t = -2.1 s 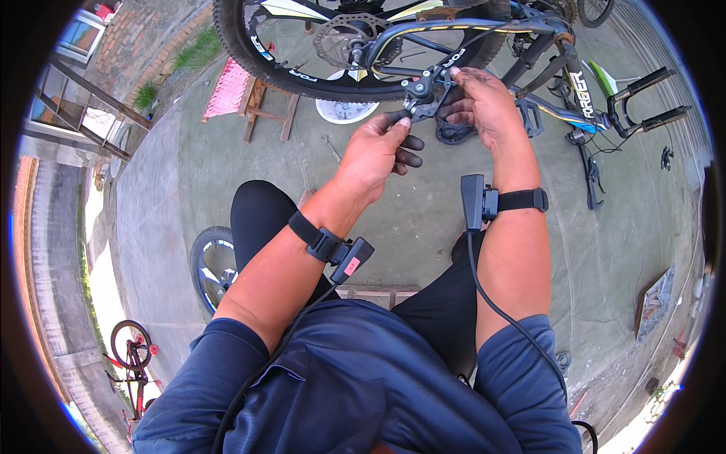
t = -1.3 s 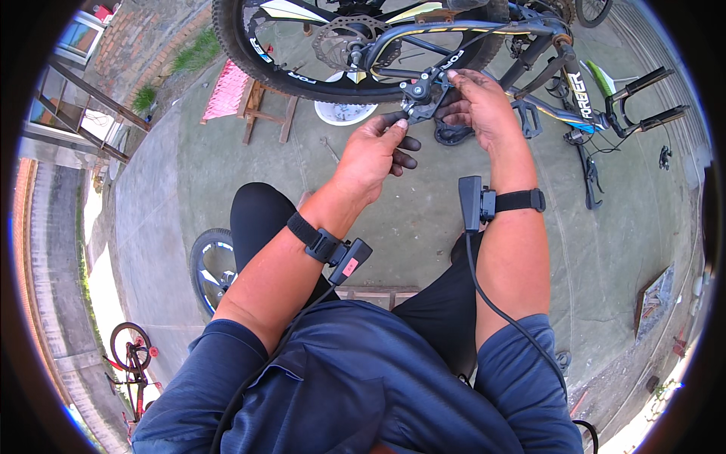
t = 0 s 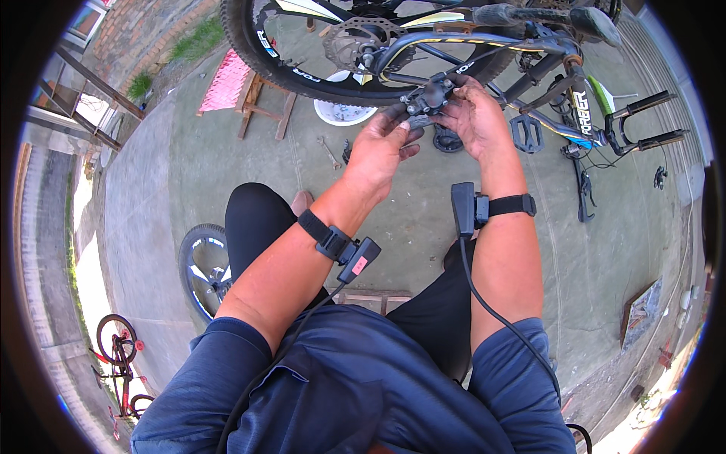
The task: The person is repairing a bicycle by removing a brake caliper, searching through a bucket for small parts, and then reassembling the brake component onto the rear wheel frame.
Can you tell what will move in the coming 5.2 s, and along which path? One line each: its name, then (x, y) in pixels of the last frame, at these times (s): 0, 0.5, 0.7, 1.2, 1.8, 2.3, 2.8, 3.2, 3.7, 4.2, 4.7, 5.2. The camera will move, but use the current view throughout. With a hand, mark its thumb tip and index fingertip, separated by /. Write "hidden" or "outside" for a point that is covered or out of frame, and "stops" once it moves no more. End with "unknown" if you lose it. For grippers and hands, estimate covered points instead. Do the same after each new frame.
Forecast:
black brake caliper: (429, 99) (430, 109) (432, 108) (436, 110) (439, 107) (440, 106) (433, 101) (418, 93) (409, 71) (405, 64) (412, 74) (408, 82)
left hand: (407, 125)/(408, 110) (408, 132)/(409, 116) (410, 134)/(410, 118) (414, 139)/(412, 122) (421, 134)/(424, 125) (428, 131)/(422, 111) (417, 116)/(414, 104) (393, 93)/(407, 97) (382, 67)/(396, 76) (383, 68)/(392, 75) (395, 160)/(397, 160) (392, 159)/(390, 153)
right hand: (457, 90)/(448, 78) (452, 80)/(448, 80) (454, 79)/(449, 81) (463, 82)/(452, 80) (470, 89)/(445, 70) (479, 88)/(449, 65) (461, 84)/(441, 69) (434, 84)/(439, 72) (422, 69)/(425, 58) (422, 60)/(429, 55) (419, 74)/(429, 65) (415, 86)/(424, 73)

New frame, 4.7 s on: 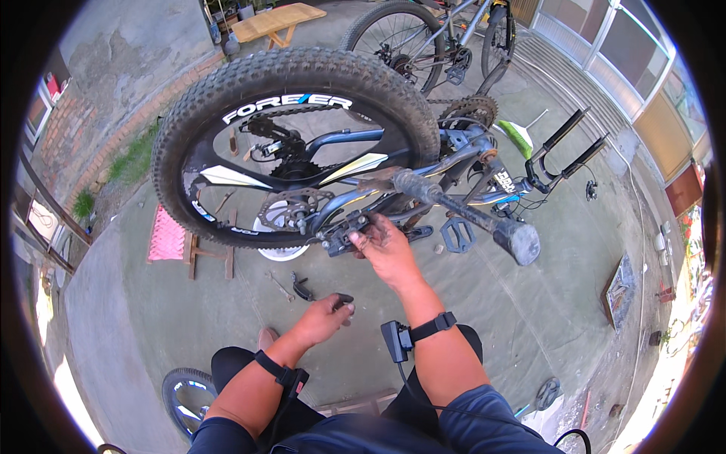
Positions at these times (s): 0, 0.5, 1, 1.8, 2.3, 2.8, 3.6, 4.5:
left hand: (350, 307)/(351, 303) (347, 305)/(342, 296) (347, 295)/(342, 287) stops
right hand: (352, 236)/(358, 215) (352, 249)/(355, 224) (355, 250)/(351, 230) (350, 245)/(352, 226) (349, 249)/(354, 226) (352, 234)/(349, 215) (349, 240)/(345, 223) (347, 231)/(349, 224)

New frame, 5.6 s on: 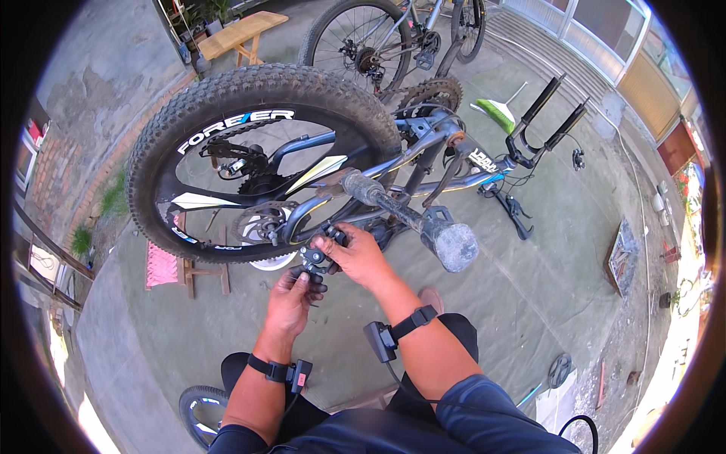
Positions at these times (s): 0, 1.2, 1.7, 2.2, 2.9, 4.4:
black brake caliper: (319, 257) (321, 256) (321, 254) (321, 256) (274, 232) hidden
left hand: (304, 274)/(309, 270) (306, 271)/(316, 255) (305, 268)/(314, 255) (302, 270)/(311, 256) (281, 313)/(280, 300) (52, 315)/(61, 319)
right hand: (318, 238)/(322, 238) (316, 243)/(322, 235) (315, 240)/(322, 235) (315, 243)/(321, 238) (333, 244)/(361, 220) (92, 218)/(113, 222)

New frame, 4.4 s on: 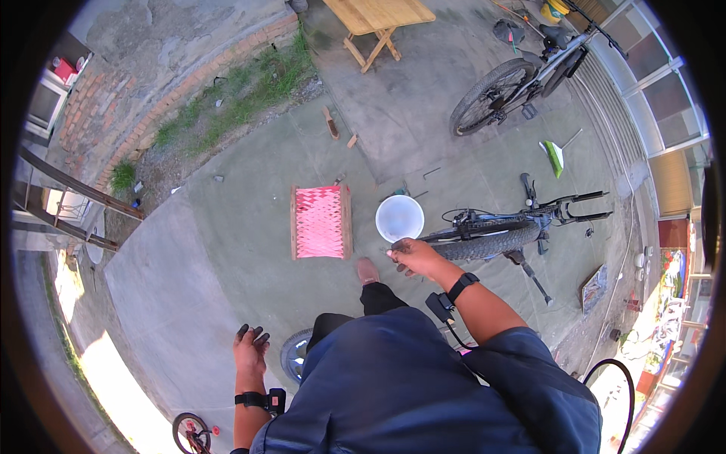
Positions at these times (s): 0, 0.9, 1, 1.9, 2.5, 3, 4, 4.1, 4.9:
silver-gray bicycle with mudguards: (538, 77) (538, 77) (538, 77) (538, 77) (538, 77) (538, 77) (537, 55) stops
left hand: (249, 330)/(247, 325) (172, 188)/(176, 187) (175, 173)/(179, 173) outside outside outside outside outside outside
right hand: (389, 255)/(393, 250) (366, 120)/(375, 135) (379, 107)/(388, 123) (506, 57)/(495, 64) (527, 61)/(511, 69) (522, 54)/(506, 53) (527, 50)/(527, 57) (527, 51)/(527, 58) (556, 49)/(554, 49)

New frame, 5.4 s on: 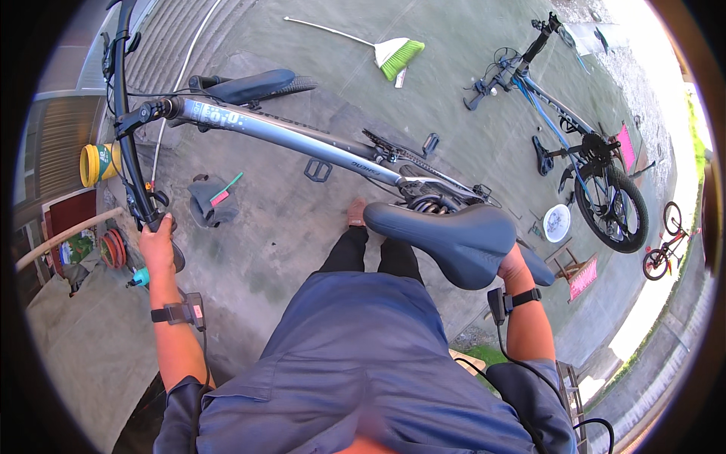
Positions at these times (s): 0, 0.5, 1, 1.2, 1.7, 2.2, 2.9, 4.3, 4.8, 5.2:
silver-gray bicycle with mudguards: (349, 161) (354, 170) (354, 170) (353, 167) (350, 162) (356, 166) (323, 132) (233, 131) (243, 170) (278, 180)
left hand: (166, 214)/(165, 218) (167, 215)/(166, 218) (171, 221)/(170, 223) (171, 221)/(172, 223) (170, 224)/(168, 222) (179, 233)/(179, 237) (160, 257)/(162, 261) (229, 267)/(239, 272) (301, 218)/(316, 218) (383, 196)/(398, 193)
right hand: (489, 227)/(479, 222) (469, 209)/(459, 204) (470, 217)/(460, 215) (480, 217)/(468, 217) unknown

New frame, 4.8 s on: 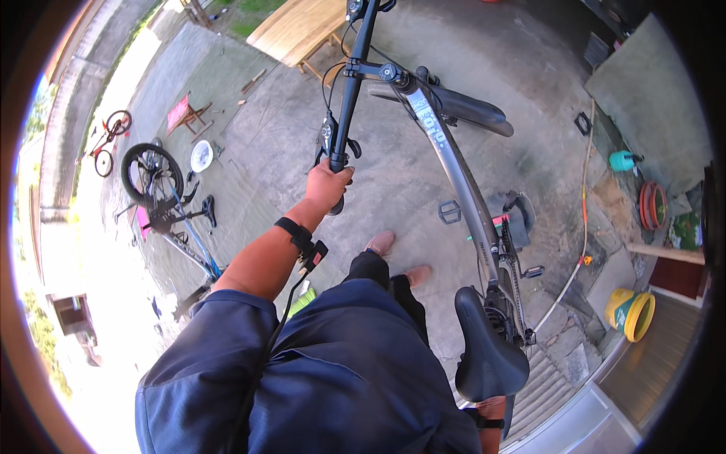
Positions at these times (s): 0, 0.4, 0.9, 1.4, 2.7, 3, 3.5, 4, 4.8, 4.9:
silver-gray bicycle with mudguards: (476, 216) (427, 190) (347, 166) (286, 146) (179, 69) (171, 58) (167, 54) (170, 58) (176, 68) (176, 68)
left hand: (352, 171)/(344, 167) (285, 180)/(280, 180) (217, 188)/(214, 192) (173, 171)/(171, 174) (128, 73)/(126, 75) (129, 61)/(126, 61) (127, 60)/(126, 61) (123, 73)/(120, 71) (155, 141)/(153, 139) (163, 156)/(162, 156)

